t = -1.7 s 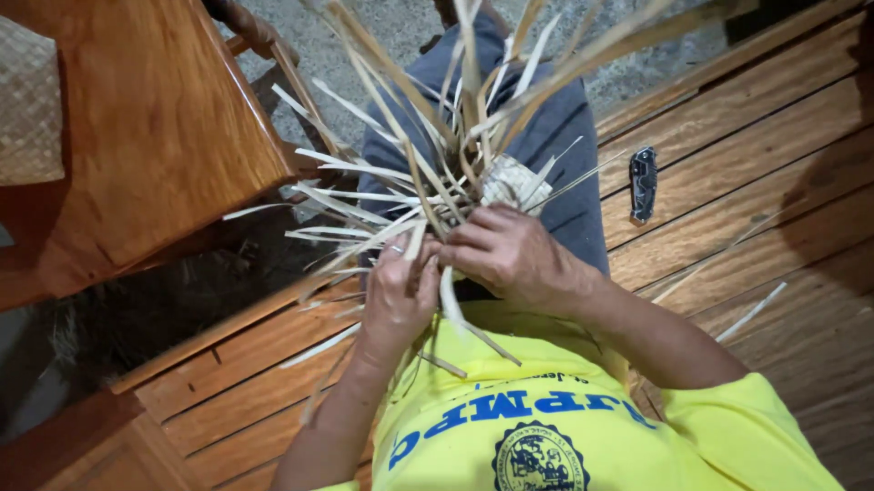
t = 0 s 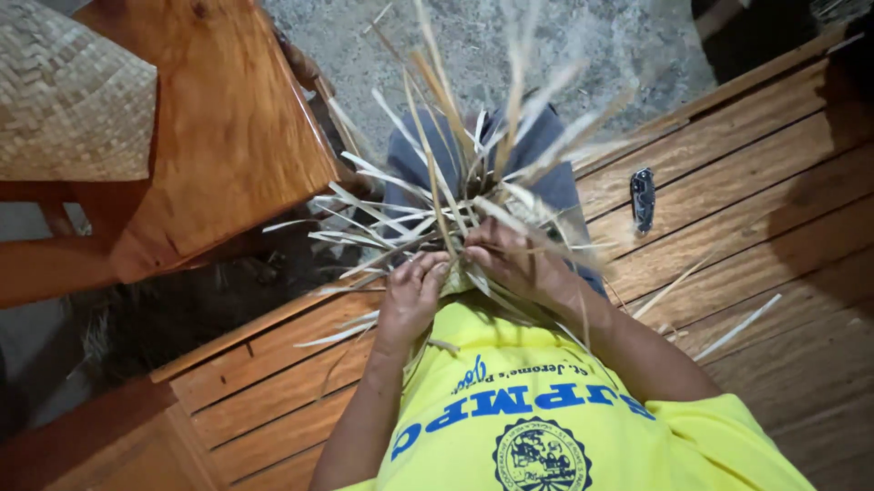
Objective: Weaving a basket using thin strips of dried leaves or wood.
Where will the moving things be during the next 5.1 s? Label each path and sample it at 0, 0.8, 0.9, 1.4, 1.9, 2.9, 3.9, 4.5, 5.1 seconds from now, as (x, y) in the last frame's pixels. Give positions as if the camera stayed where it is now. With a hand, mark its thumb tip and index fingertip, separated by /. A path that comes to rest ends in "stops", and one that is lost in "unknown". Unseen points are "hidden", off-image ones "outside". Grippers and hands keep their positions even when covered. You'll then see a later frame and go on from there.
right hand: (472, 255)/(460, 252) (520, 209)/(532, 203) (540, 186)/(547, 187) (448, 262)/(445, 250) (462, 277)/(448, 272) (446, 229)/(445, 223) (476, 283)/(486, 286) (449, 248)/(454, 245) (472, 273)/(465, 261)

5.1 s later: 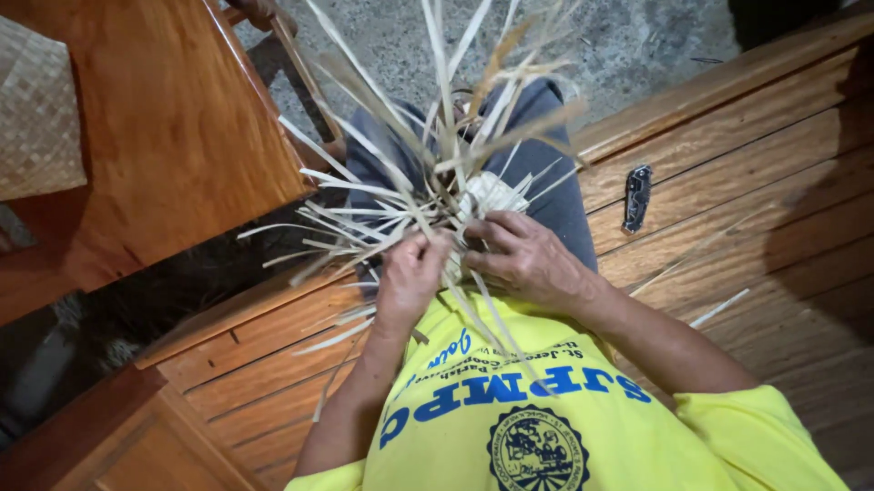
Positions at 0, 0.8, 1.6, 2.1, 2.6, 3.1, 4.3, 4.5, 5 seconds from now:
left hand: (444, 243)/(449, 244) (452, 249)/(455, 244) (456, 253)/(456, 250) (453, 254)/(453, 247) (456, 249)/(451, 249) (455, 246)/(451, 258) (454, 257)/(456, 255) (457, 257)/(460, 247) (465, 251)/(449, 247)
right hand: (469, 271)/(462, 257) (472, 268)/(484, 257) (481, 262)/(462, 252) (463, 251)/(454, 235) (474, 250)/(488, 246) (485, 255)/(501, 261) (469, 254)/(465, 236) (473, 255)/(469, 248) (493, 283)/(482, 270)

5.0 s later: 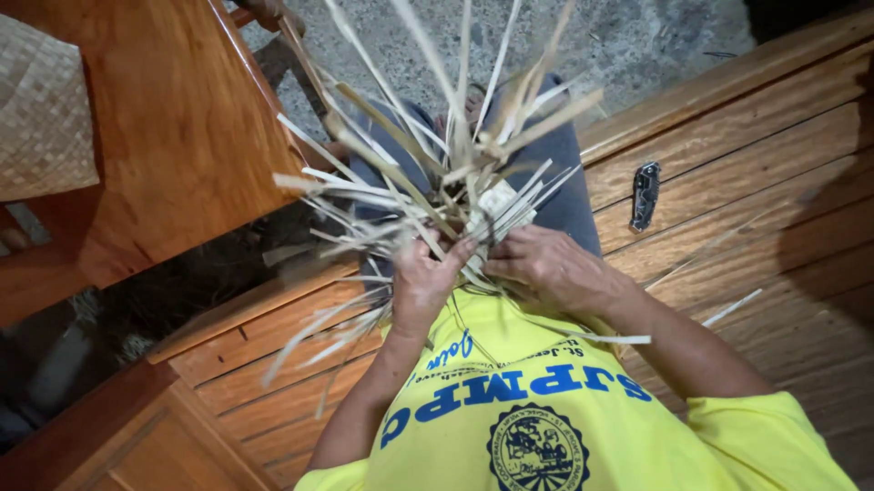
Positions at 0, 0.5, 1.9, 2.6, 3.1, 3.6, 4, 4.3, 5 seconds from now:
left hand: (468, 249)/(452, 245) (461, 248)/(453, 237) (436, 267)/(442, 259) (441, 268)/(438, 264) (439, 261)/(440, 265) (447, 264)/(448, 260) (447, 266)/(446, 263) (432, 264)/(441, 272) (437, 247)/(441, 247)
right hand: (495, 281)/(485, 268) (481, 248)/(476, 240) (447, 294)/(433, 278) (449, 249)/(465, 244) (483, 224)/(489, 229) (497, 196)/(497, 199) (452, 250)/(451, 242) (437, 262)/(442, 257) (462, 258)/(440, 236)

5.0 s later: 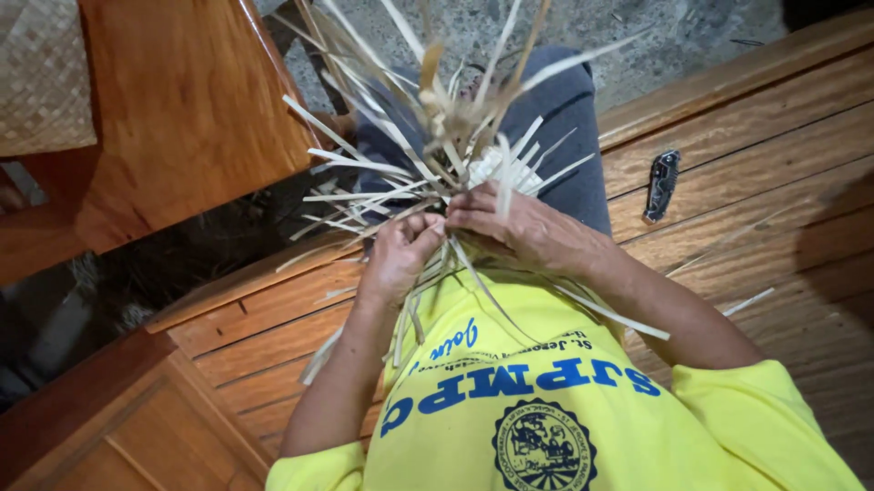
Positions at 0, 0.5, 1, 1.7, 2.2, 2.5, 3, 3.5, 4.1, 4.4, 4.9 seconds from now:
left hand: (444, 232)/(448, 232) (447, 242)/(455, 236) (448, 239)/(447, 246) (454, 241)/(457, 251) (452, 233)/(456, 247) (463, 234)/(462, 246) (450, 232)/(456, 235) (452, 237)/(458, 243) (456, 232)/(461, 232) (455, 234)/(462, 238) (444, 245)/(449, 237)
right hand: (469, 244)/(447, 220) (471, 251)/(446, 236) (450, 214)/(434, 205) (478, 249)/(460, 229) (484, 255)/(466, 241) (480, 227)/(467, 216) (476, 249)/(473, 238) (498, 232)/(486, 222) (485, 237)/(482, 223) (480, 220)/(489, 210) (489, 222)/(488, 216)

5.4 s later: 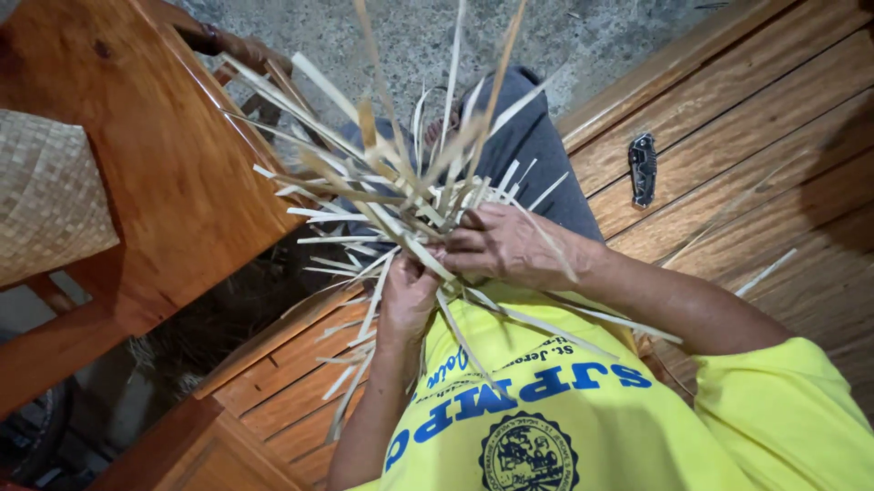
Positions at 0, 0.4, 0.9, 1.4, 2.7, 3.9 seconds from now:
left hand: (444, 260)/(444, 252) (444, 263)/(447, 259) (443, 267)/(449, 273) (435, 259)/(438, 277) (452, 240)/(450, 247) (449, 242)/(442, 255)
right hand: (455, 276)/(437, 263) (462, 279)/(437, 261) (450, 248)/(465, 239) (464, 262)/(474, 257) (469, 313)/(466, 313) (450, 303)/(435, 282)

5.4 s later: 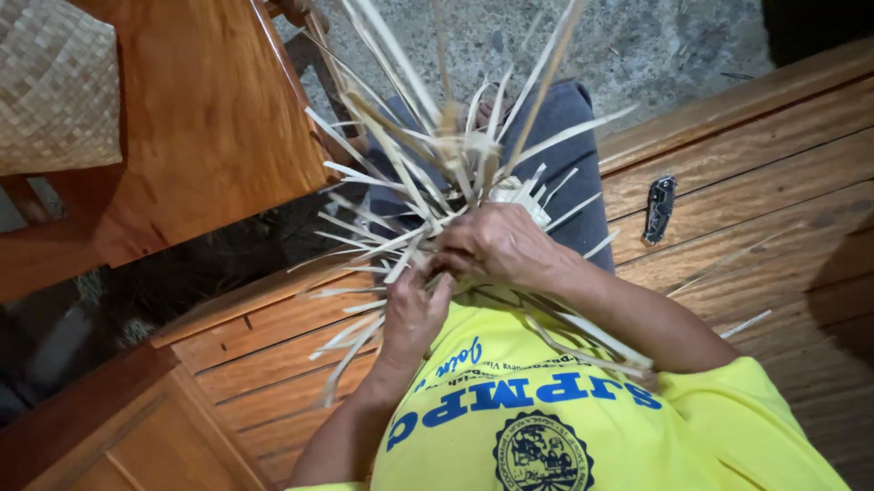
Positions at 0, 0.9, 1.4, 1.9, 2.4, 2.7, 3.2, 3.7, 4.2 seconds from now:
left hand: (449, 280)/(450, 276) (453, 264)/(455, 261) (458, 262)/(459, 258) (462, 263)/(457, 259) (461, 266)/(453, 265) (453, 264)/(450, 255) (457, 268)/(458, 252) (456, 272)/(469, 263) (457, 260)/(454, 273)
right hand: (442, 256)/(449, 249) (487, 256)/(479, 235) (486, 225)/(489, 221) (493, 245)/(511, 243) (482, 265)/(471, 248) (470, 277)/(448, 245) (482, 286)/(463, 272) (460, 259)/(452, 245) (481, 283)/(502, 275)

